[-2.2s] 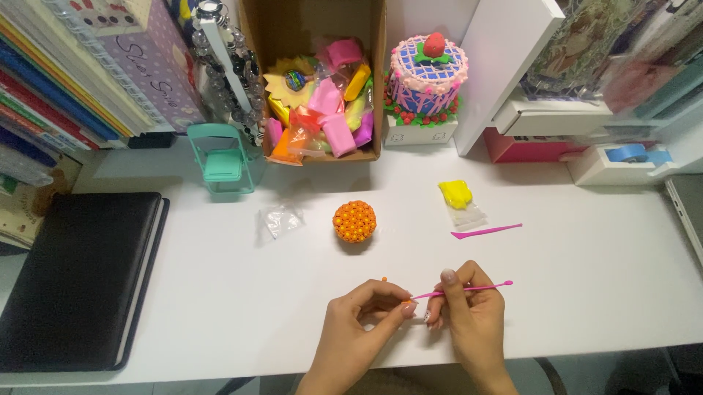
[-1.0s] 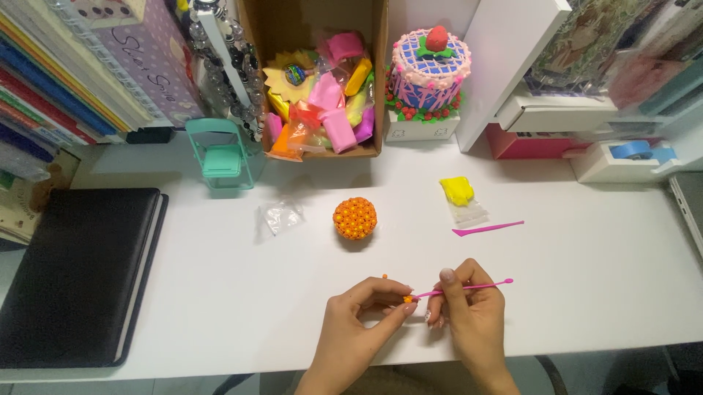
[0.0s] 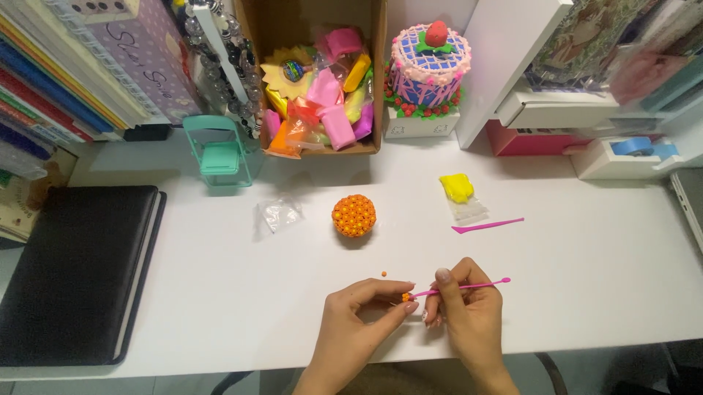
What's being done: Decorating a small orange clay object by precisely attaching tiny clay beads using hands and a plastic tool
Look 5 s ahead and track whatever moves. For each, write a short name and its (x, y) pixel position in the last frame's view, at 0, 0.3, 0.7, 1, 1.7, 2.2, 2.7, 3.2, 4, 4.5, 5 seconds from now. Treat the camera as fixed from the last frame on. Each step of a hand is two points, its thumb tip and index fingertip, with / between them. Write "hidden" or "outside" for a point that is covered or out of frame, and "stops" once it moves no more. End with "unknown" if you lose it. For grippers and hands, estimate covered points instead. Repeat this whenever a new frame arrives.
orange flower-covered clay pot: (354, 215) (354, 215) (354, 215) (354, 215) (354, 215) (354, 215) (354, 215) (354, 215) (354, 215) (402, 242) (444, 291)
pink ball-ended sculpting knife: (461, 287) (460, 288) (462, 287) (464, 287) (461, 287) (464, 287) (462, 289) (459, 288) (484, 289) (537, 299) (557, 348)
tiny orange clay flower: (406, 296) (405, 297) (405, 297) (407, 295) (407, 295) (407, 295) (406, 299) (406, 299) (440, 294) (486, 298) (463, 314)
left hand: (413, 305)/(415, 291) (414, 306)/(415, 291) (413, 304)/(409, 297) (412, 305)/(414, 291) (416, 309)/(416, 289) (411, 304)/(417, 287) (415, 307)/(418, 290) (416, 308)/(418, 289) (363, 250)/(374, 196) (415, 274)/(401, 205) (475, 331)/(449, 248)
right hand: (441, 269)/(447, 296) (437, 271)/(446, 299) (441, 269)/(447, 297) (445, 268)/(447, 293) (439, 270)/(445, 295) (446, 266)/(448, 293) (440, 270)/(446, 297) (437, 272)/(445, 299) (498, 263)/(469, 294) (555, 272)/(517, 299) (539, 339)/(510, 325)

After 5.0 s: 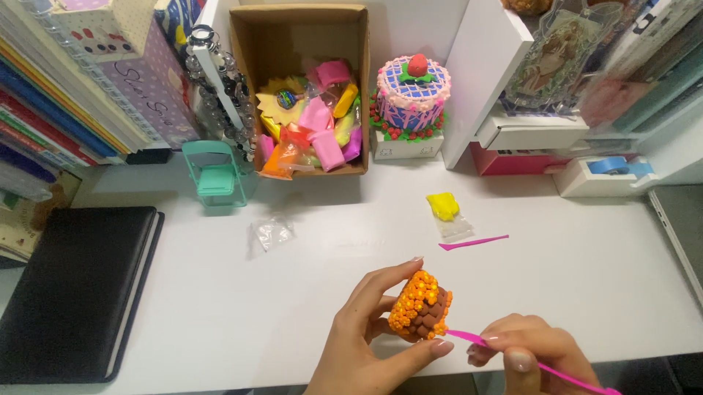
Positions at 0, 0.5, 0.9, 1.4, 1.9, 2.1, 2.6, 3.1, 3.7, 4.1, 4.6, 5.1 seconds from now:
orange flower-covered clay pot: (421, 306) (422, 313) (427, 316) (428, 319) (408, 305) (387, 295) (348, 265) (341, 233) (338, 234) (338, 243) stops
pink ball-ended sculpting knife: (529, 361) (519, 355) (526, 356) (529, 364) (544, 369) (557, 368) (507, 310) (439, 279) (432, 270) (445, 285) stops
clear bag of yellow clay: (448, 214) (448, 214) (448, 214) (448, 214) (448, 214) (448, 214) (448, 214) (448, 214) (448, 214) (448, 214) (441, 210) (419, 304)
left hand: (449, 344)/(427, 264) (451, 355)/(429, 267) (454, 361)/(436, 273) (455, 360)/(439, 279) (422, 322)/(419, 270) (404, 305)/(401, 264) (370, 284)/(355, 232) (358, 252)/(336, 207) (354, 253)/(320, 195) (354, 265)/(340, 222) (357, 273)/(333, 212) (440, 340)/(419, 261)
right hand: (513, 352)/(486, 340) (503, 337)/(484, 330) (511, 338)/(491, 333) (510, 348)/(491, 340) (532, 348)/(505, 343) (537, 340)/(520, 334) (501, 286)/(474, 269) (424, 306)/(427, 267) (424, 307)/(427, 268) (450, 261)/(458, 226) (438, 227)/(450, 193) (421, 324)/(420, 274)

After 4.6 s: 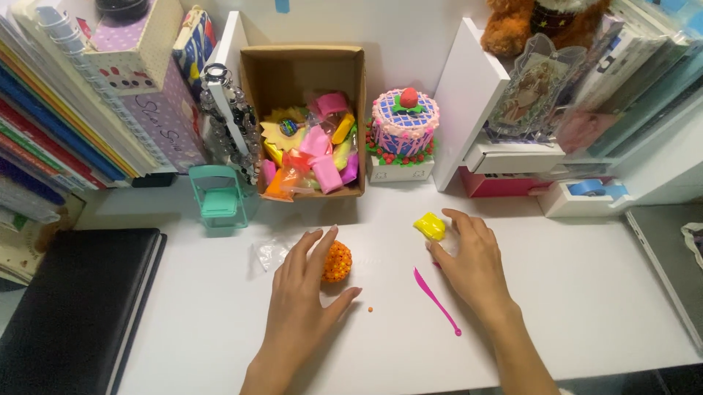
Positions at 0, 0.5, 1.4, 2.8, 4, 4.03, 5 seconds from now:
clear bag of yellow clay: (434, 229) (415, 316) (393, 333) (405, 344) (469, 344) (469, 344) (443, 311)
left hand: (356, 290)/(333, 231) (437, 351)/(415, 275) (420, 340)/(396, 318) (436, 356)/(417, 320) (474, 374)/(466, 349) (476, 378)/(466, 349) (428, 342)/(423, 361)
right hand: (432, 246)/(443, 213) (418, 336)/(416, 288) (448, 348)/(444, 312) (437, 369)/(437, 338) (472, 361)/(477, 385) (471, 360)/(479, 385) (444, 342)/(443, 342)

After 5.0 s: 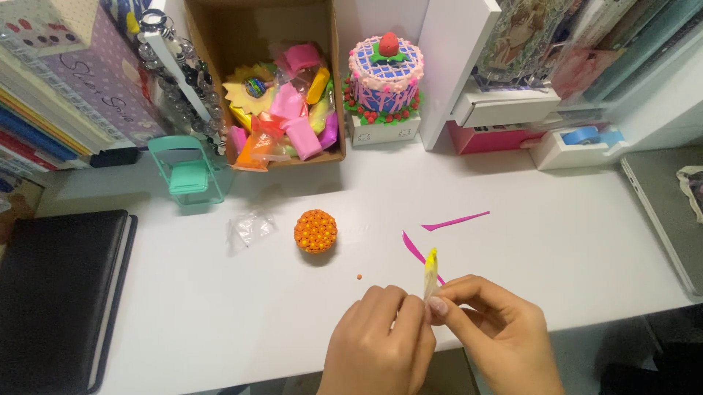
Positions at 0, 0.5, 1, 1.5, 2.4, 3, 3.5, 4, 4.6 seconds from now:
clear bag of yellow clay: (431, 276) (425, 269) (411, 267) (431, 301) (436, 313) (429, 314) (414, 298) (413, 297) (408, 330)
small pinch of yellow clay: hidden hidden hidden hidden hidden (450, 315) (497, 267) (466, 235) (458, 246)
left hand: (417, 308)/(412, 328) (418, 293)/(409, 321) (437, 290)/(429, 300) (425, 306)/(424, 268) (430, 319)/(434, 290) (433, 319)/(434, 296) (412, 305)/(411, 281) (412, 306)/(411, 283) (432, 315)/(415, 326)
right hand: (434, 305)/(433, 306) (444, 291)/(448, 294) (444, 290)/(431, 275) (467, 308)/(453, 295) (457, 332)/(441, 307) (439, 325)/(444, 315) (496, 275)/(489, 271) (442, 298)/(457, 237) (432, 328)/(449, 246)

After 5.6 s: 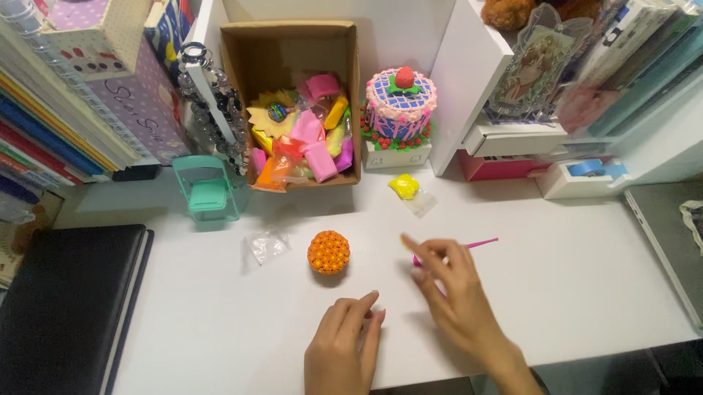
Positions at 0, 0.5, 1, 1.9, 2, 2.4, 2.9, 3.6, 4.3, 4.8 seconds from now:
small pinch of yellow clay: (408, 241) (387, 295) (392, 306) hidden hidden hidden hidden hidden hidden hidden
left hand: (377, 314)/(377, 296) (394, 307)/(389, 278) (386, 309)/(394, 286) (342, 308)/(351, 304) (347, 309)/(353, 305) (385, 316)/(390, 324) (399, 324)/(396, 338) (397, 319)/(402, 333) (395, 318)/(397, 324) (383, 302)/(380, 301)
right hand: (418, 271)/(406, 236) (426, 368)/(392, 296) (461, 371)/(399, 308) (370, 301)/(368, 298) (370, 302)/(368, 298) (395, 316)/(392, 307) (399, 332)/(402, 316) (405, 326)/(404, 315) (424, 316)/(422, 306) (405, 308)/(394, 286)

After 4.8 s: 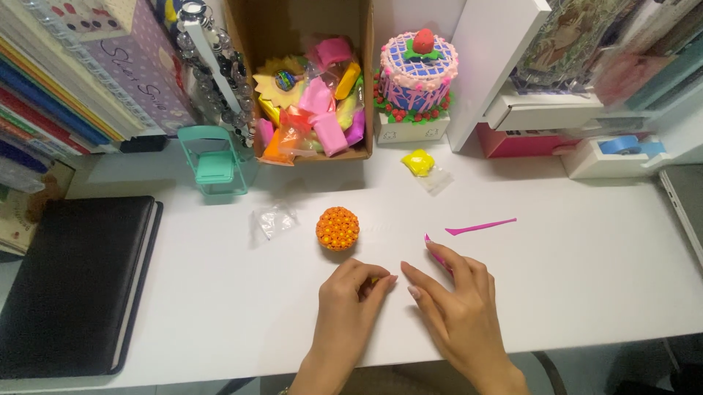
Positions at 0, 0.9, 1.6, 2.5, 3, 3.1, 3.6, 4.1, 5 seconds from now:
small pinch of yellow clay: hidden hidden (370, 273) (377, 287) (381, 294) stops
left hand: (393, 281)/(390, 280) (375, 276)/(381, 274) (371, 281)/(376, 256) (379, 292)/(392, 300) (376, 288)/(387, 297) (374, 288)/(386, 298) (377, 289)/(385, 301) (375, 286)/(385, 297) (374, 286)/(384, 296)
right hand: (415, 288)/(404, 266) (417, 314)/(406, 273) (427, 307)/(417, 264) (390, 297)/(388, 293) (402, 294)/(399, 279) (391, 299)/(390, 284) (399, 293)/(396, 290) (425, 273)/(419, 261) (426, 282)/(416, 256)

